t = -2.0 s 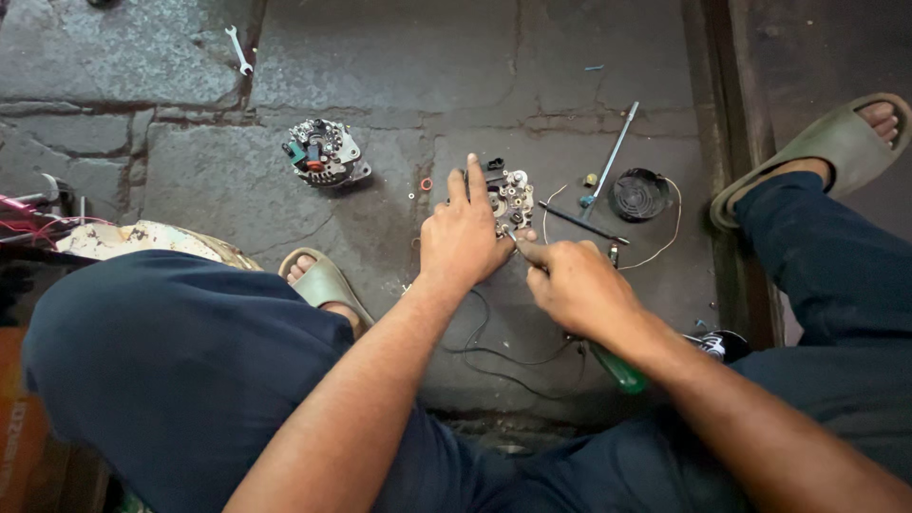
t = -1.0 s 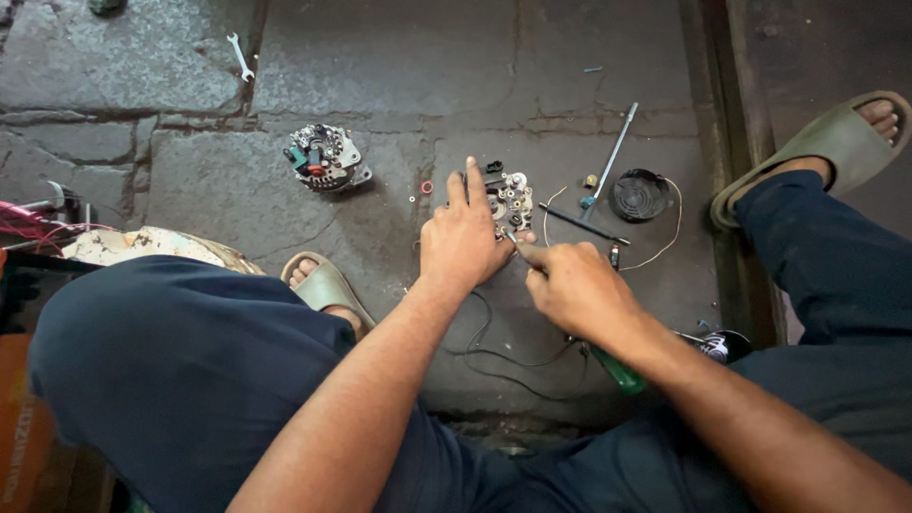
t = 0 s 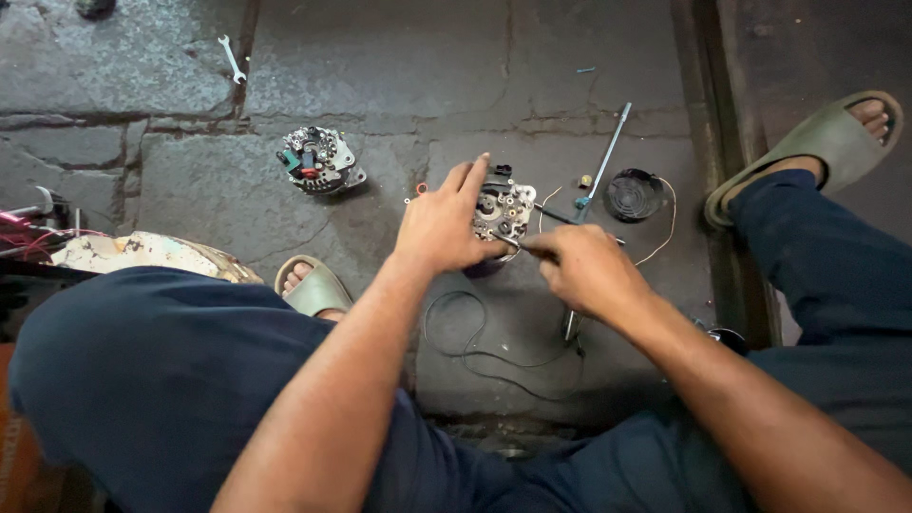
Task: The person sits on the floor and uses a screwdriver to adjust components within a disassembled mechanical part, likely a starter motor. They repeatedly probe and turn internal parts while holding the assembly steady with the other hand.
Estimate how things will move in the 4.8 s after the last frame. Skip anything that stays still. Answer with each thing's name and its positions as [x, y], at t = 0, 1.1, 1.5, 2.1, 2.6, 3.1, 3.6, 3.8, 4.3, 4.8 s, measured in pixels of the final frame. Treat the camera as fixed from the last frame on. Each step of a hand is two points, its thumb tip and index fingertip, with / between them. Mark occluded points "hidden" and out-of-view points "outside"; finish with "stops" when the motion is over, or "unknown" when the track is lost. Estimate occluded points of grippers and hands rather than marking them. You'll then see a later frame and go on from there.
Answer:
green-handled screwdriver with yellow shaft: [513, 242] [500, 246] [497, 242] [546, 291] [589, 336] [586, 346] stops
left hand: [505, 249]/[480, 149] [515, 237]/[463, 163] [499, 237]/[477, 163] [492, 239]/[478, 163] [491, 236]/[479, 162] [489, 235]/[477, 161] [483, 232]/[477, 161] [487, 232]/[477, 162] stops
right hand: [542, 262]/[525, 241] [517, 273]/[506, 250] [521, 276]/[503, 248] [515, 273]/[494, 248] [510, 269]/[492, 245] stops

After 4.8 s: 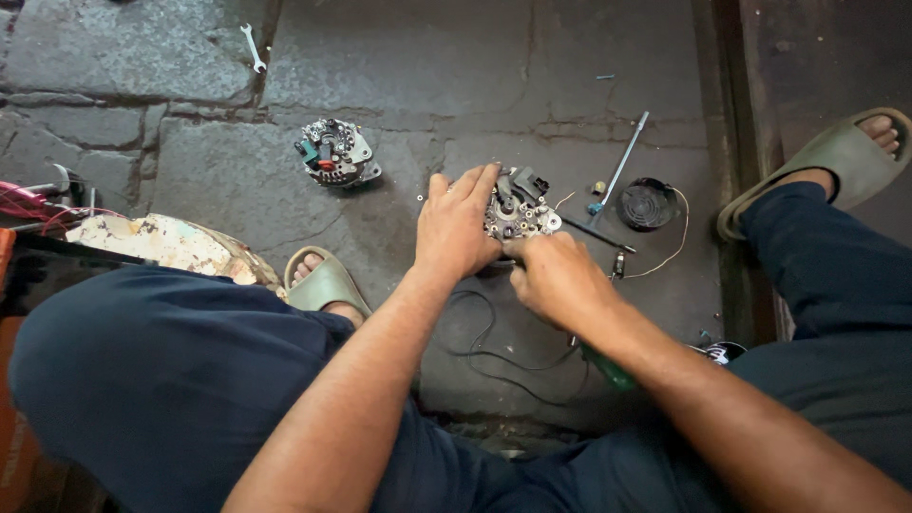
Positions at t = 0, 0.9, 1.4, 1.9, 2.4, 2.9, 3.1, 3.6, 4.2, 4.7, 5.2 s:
green-handled screwdriver with yellow shaft: [593, 356] [592, 359] [598, 359] [596, 354] [599, 350] [606, 343] [615, 345] stops
open alternator with black connector: [513, 215] [512, 215] [518, 216] [511, 218] [529, 211] stops
left hand: [503, 237]/[493, 165] [505, 238]/[491, 163] [507, 225]/[488, 148] [517, 254]/[500, 143] [549, 248]/[482, 159] [557, 246]/[498, 151] [556, 244]/[497, 153] [557, 242]/[498, 154] [535, 248]/[499, 157] stops
right hand: [517, 273]/[505, 252] [515, 272]/[502, 249] [531, 280]/[519, 259] [531, 283]/[522, 260] [552, 275]/[544, 257] [551, 268]/[544, 245] stops

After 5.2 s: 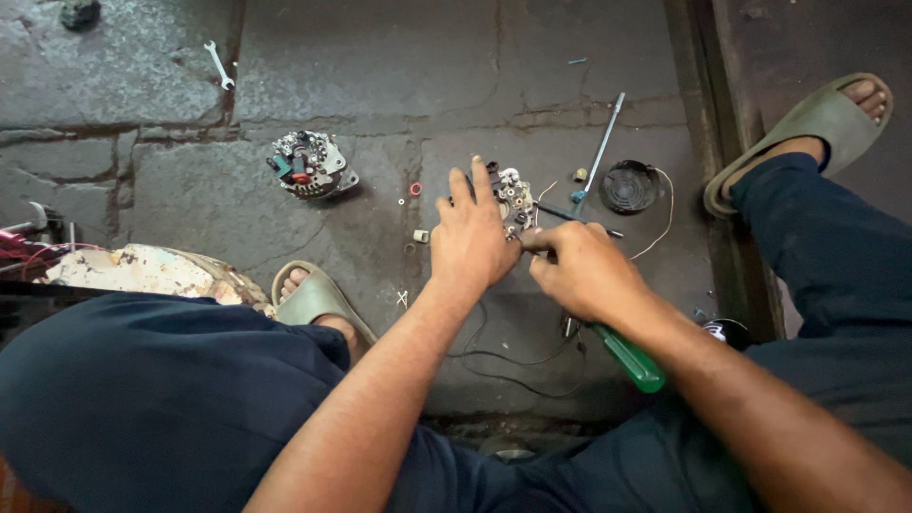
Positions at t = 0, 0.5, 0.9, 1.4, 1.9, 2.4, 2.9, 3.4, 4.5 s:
green-handled screwdriver with yellow shaft: [600, 331] [602, 330] [600, 330] [594, 332] [598, 331] [591, 289] [606, 247] [614, 151] [570, 174]
left hand: [516, 242]/[469, 158] [512, 244]/[470, 158] [513, 243]/[469, 157] [516, 240]/[469, 154] [516, 241]/[470, 156] [533, 238]/[470, 157] stops
right hand: [535, 265]/[524, 240] [535, 262]/[522, 238] [533, 264]/[521, 240] [531, 258]/[519, 237] [533, 261]/[522, 235] [553, 230]/[534, 223] [582, 186]/[563, 151] [545, 195]/[537, 194] [526, 215]/[523, 207]

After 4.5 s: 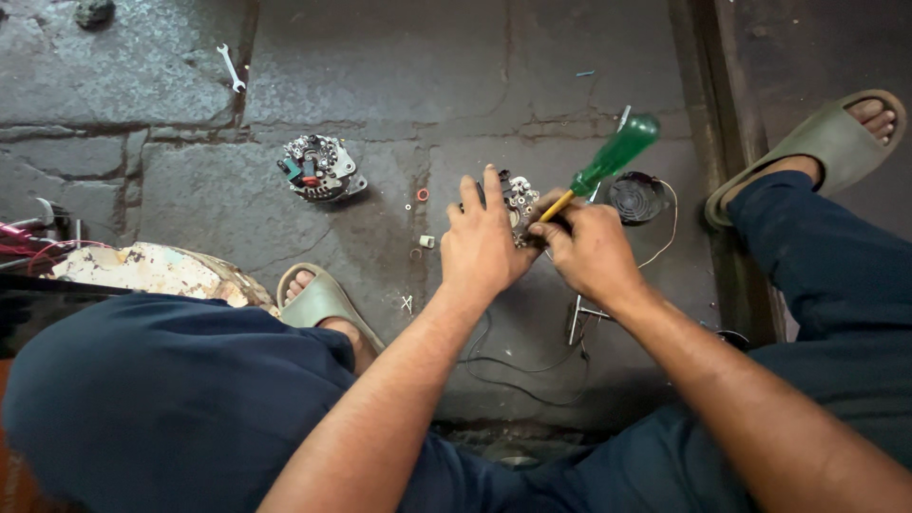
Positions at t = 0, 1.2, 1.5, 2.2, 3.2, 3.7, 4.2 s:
green-handled screwdriver with yellow shaft: [583, 185] [617, 215] [626, 230] [611, 251] [601, 251] [597, 248] [595, 247]
left hand: [541, 247]/[485, 164] [534, 254]/[490, 163] [520, 264]/[503, 165] [519, 260]/[506, 166] stops
right hand: [538, 225]/[535, 217] [542, 237]/[528, 234] [547, 237]/[534, 233] [531, 249]/[527, 242] stops

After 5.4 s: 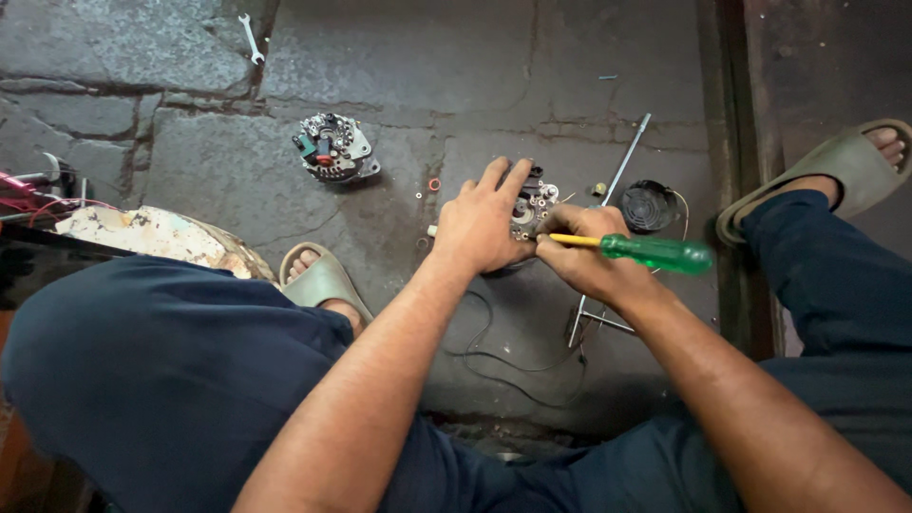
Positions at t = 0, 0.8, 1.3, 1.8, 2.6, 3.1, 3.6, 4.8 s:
green-handled screwdriver with yellow shaft: [610, 245] hidden hidden hidden [625, 223] [651, 239] [662, 187] [642, 167]
open alternator with black connector: [526, 214] hidden hidden hidden [522, 191] [527, 196] [527, 191] [527, 187]

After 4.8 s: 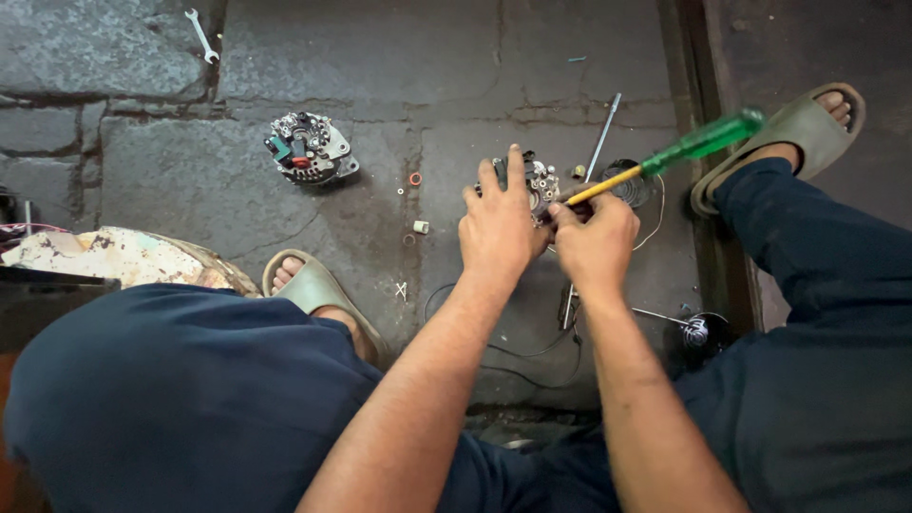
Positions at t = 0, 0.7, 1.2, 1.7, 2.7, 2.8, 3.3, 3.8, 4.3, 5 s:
green-handled screwdriver with yellow shaft: [646, 168] [650, 168] [646, 168] [642, 164] [639, 164] [644, 175] [636, 172] [627, 168] [640, 179] [625, 167]

